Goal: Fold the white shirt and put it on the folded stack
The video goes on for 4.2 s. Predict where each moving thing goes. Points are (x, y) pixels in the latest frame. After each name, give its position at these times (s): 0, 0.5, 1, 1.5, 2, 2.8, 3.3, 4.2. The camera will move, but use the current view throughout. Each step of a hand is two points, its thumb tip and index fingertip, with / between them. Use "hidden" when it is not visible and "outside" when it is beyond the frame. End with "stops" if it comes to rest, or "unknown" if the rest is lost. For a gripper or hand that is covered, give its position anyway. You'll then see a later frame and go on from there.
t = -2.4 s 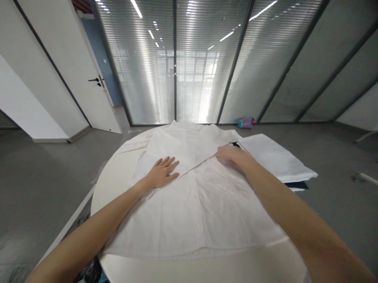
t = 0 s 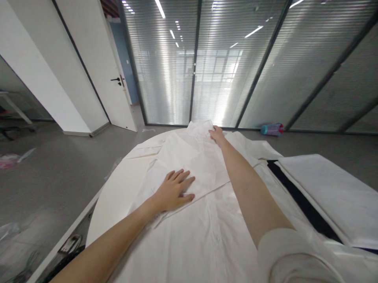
white shirt: (204, 193) (204, 194) (203, 196) (203, 196) (203, 196) (209, 203) (210, 201) (204, 203)
right hand: (208, 131)/(209, 128) (214, 136)/(210, 138) (181, 143)/(185, 137) (191, 138)/(190, 136) (203, 143)/(205, 140) (249, 161)/(248, 155) (254, 159)/(248, 152) (237, 150)/(241, 149)

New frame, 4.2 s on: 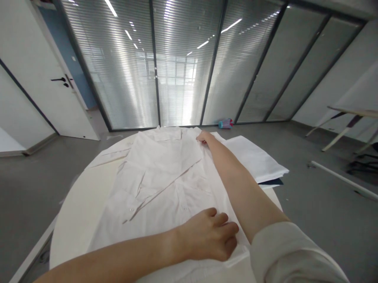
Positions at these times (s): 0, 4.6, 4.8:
white shirt: (174, 187) (164, 186) (164, 185)
left hand: (232, 235)/(221, 242) (215, 260)/(213, 247) (222, 239)/(220, 224)
right hand: (197, 142)/(200, 140) (166, 134)/(169, 132) (165, 135)/(169, 131)

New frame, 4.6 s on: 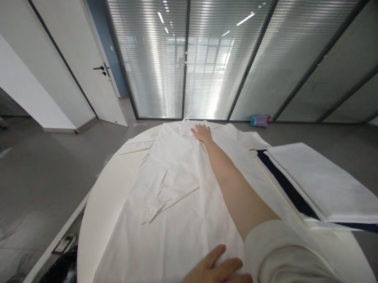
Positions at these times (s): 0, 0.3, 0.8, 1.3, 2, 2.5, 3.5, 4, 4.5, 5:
white shirt: (186, 189) (186, 188) (187, 189) (187, 189) (185, 188) (197, 193) (204, 188) (206, 186) stops
left hand: outside outside/(261, 263) unknown
right hand: (192, 129)/(195, 126) (191, 130)/(196, 126) (189, 130)/(197, 126) (181, 132)/(178, 128) outside outside outside outside outside outside

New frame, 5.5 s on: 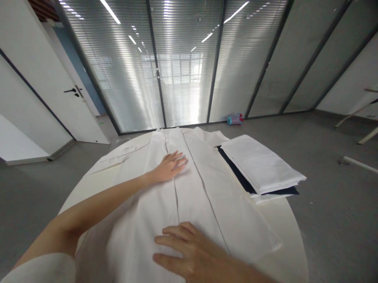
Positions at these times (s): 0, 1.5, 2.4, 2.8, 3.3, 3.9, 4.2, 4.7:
white shirt: (176, 187) (176, 187) (176, 187) (176, 187) (171, 195) (172, 204) (172, 202) (170, 183)
left hand: (183, 165)/(186, 159) outside/(211, 259) (147, 281)/(162, 247) outside outside outside outside/(142, 281) (139, 210)/(128, 229)
right hand: outside/(155, 261) (192, 217)/(182, 212) (212, 264)/(197, 237) (238, 271)/(220, 271) outside/(218, 273) (238, 268)/(214, 261) (228, 258)/(206, 251) (206, 197)/(201, 198)

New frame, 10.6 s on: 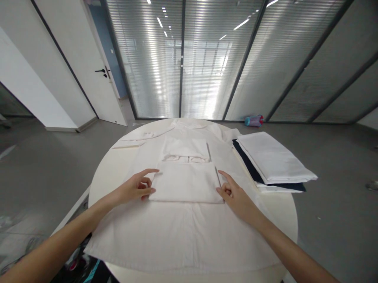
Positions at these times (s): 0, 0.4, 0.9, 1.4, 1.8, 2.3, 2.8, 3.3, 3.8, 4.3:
white shirt: (186, 167) (186, 167) (188, 168) (188, 168) (188, 168) (187, 167) (186, 169) (187, 186) stops
left hand: (156, 190)/(159, 173) (157, 189)/(161, 179) (188, 160)/(188, 148) (184, 143)/(185, 140) (176, 148)/(172, 141) (172, 143)/(170, 133) (166, 146)/(167, 142) (158, 196)/(172, 193) (192, 179)/(193, 164) (195, 196)/(193, 168)
right hand: (218, 187)/(218, 172) (221, 191)/(214, 180) (187, 158)/(190, 147) (190, 149)/(191, 147) (185, 149)/(190, 142) (198, 144)/(197, 137) (209, 145)/(206, 141) (213, 199)/(204, 195) (194, 164)/(191, 159) (185, 179)/(190, 164)

